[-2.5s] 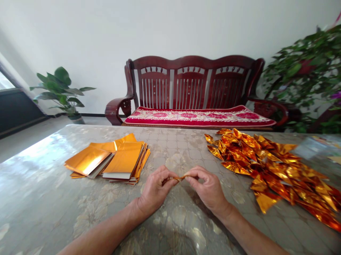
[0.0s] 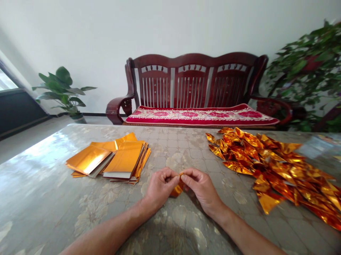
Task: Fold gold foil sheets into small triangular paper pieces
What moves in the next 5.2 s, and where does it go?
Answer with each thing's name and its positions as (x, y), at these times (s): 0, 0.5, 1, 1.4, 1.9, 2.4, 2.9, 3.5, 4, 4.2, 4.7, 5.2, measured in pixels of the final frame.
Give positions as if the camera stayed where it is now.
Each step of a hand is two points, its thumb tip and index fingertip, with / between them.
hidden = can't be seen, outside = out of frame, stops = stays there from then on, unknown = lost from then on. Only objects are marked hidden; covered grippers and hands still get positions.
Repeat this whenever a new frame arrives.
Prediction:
small folded gold foil piece: (177, 186) (180, 182) (182, 177) (183, 178) (183, 178) (179, 175) (177, 175) (179, 177) stops
left hand: (180, 176)/(179, 182) (178, 179)/(179, 184) (170, 171)/(178, 171) (174, 179)/(181, 176) (177, 183)/(181, 180) (170, 174)/(170, 168) (168, 173)/(165, 172) (170, 174)/(173, 175) (171, 175)/(175, 177) (172, 176)/(175, 177) (172, 177)/(175, 178) (172, 177)/(171, 178)
right hand: (181, 175)/(181, 177) (183, 173)/(182, 177) (188, 168)/(187, 175) (187, 168)/(187, 175) (188, 168)/(187, 174) (186, 173)/(186, 173) (186, 174)/(185, 177) (188, 177)/(184, 177) (187, 177)/(182, 176) (187, 177)/(182, 177) stops

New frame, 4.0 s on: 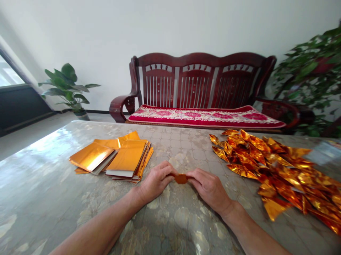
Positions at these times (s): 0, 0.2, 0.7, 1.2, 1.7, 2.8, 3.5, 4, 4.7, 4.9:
left hand: (174, 176)/(178, 177) (175, 177)/(178, 178) (175, 178)/(177, 179) (174, 178)/(174, 179) (173, 176)/(174, 181) (177, 183)/(186, 186) (179, 184)/(184, 186) (179, 182)/(182, 184) (178, 182)/(181, 186) (178, 183)/(180, 187)
right hand: (190, 179)/(184, 177) (190, 179)/(185, 178) (190, 179)/(186, 180) (189, 181)/(186, 180) (189, 181)/(185, 180) (188, 183)/(182, 182) (188, 184)/(181, 185) (187, 183)/(180, 182) (187, 183)/(180, 183) (187, 184)/(181, 186)

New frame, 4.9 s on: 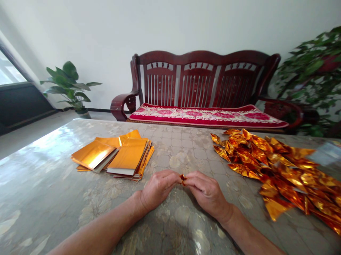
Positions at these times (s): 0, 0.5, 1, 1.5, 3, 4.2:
left hand: (179, 182)/(181, 186) (176, 176)/(179, 171) (176, 177)/(174, 182) (178, 179)/(176, 186) (176, 172)/(182, 172) (186, 175)/(179, 174)
right hand: (188, 183)/(182, 185) (189, 181)/(185, 180) (187, 179)/(182, 176) (187, 179)/(182, 179) (196, 175)/(186, 174) (195, 171)/(187, 163)

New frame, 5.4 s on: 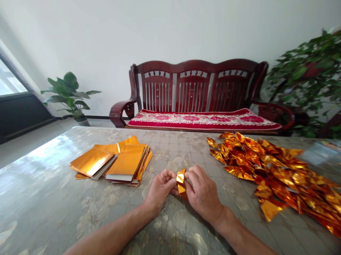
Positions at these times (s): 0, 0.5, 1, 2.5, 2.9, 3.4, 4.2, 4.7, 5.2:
small folded gold foil piece: (181, 182) (179, 182) (174, 183) (179, 180) (178, 180) (178, 180) (177, 182) (176, 178) (174, 180)
left hand: (182, 177)/(175, 180) (180, 175)/(175, 177) (174, 182)/(177, 179) (176, 185)/(182, 186) (175, 184)/(178, 186) (176, 184)/(175, 188) (173, 185)/(176, 191) (171, 182)/(174, 169) (166, 180)/(178, 174)
right hand: (186, 177)/(185, 182) (186, 177)/(184, 179) (190, 182)/(180, 182) (185, 185)/(180, 185) (183, 185)/(178, 185) (183, 183)/(180, 187) (182, 186)/(177, 187) (186, 181)/(179, 180) (185, 184)/(176, 180)

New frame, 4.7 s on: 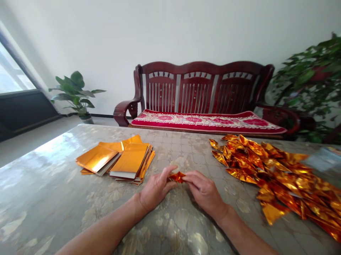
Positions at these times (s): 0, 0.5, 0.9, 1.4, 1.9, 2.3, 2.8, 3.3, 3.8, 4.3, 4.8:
small folded gold foil piece: (178, 178) (176, 180) (180, 181) (180, 183) (180, 183) (181, 184) (178, 183) (173, 187) (178, 177) (179, 182) (179, 183)
left hand: (173, 181)/(176, 169) (168, 179)/(180, 174) (174, 179)/(180, 172) (177, 172)/(178, 174) (181, 175)/(177, 182) (181, 176)/(178, 183) (178, 176)/(176, 180) (178, 183)/(176, 187) (170, 177)/(176, 167) (174, 187)/(178, 189) (177, 188)/(182, 189)
right hand: (189, 181)/(181, 180) (187, 184)/(179, 180) (183, 177)/(181, 180) (187, 178)/(183, 181) (183, 179)/(181, 180) (186, 179)/(183, 182) (191, 177)/(184, 175) (190, 182)/(180, 182) (190, 178)/(185, 180) (186, 184)/(182, 186) (184, 186)/(178, 186)

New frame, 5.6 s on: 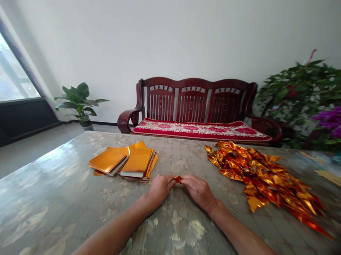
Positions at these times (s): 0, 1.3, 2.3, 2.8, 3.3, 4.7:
left hand: (175, 180)/(176, 186) (173, 180)/(173, 184) (175, 185)/(175, 188) (171, 177)/(174, 177) stops
right hand: (185, 182)/(179, 182) (180, 180)/(175, 180) (181, 183)/(178, 189) (186, 178)/(178, 172) (183, 179)/(177, 175) (181, 177)/(179, 177)

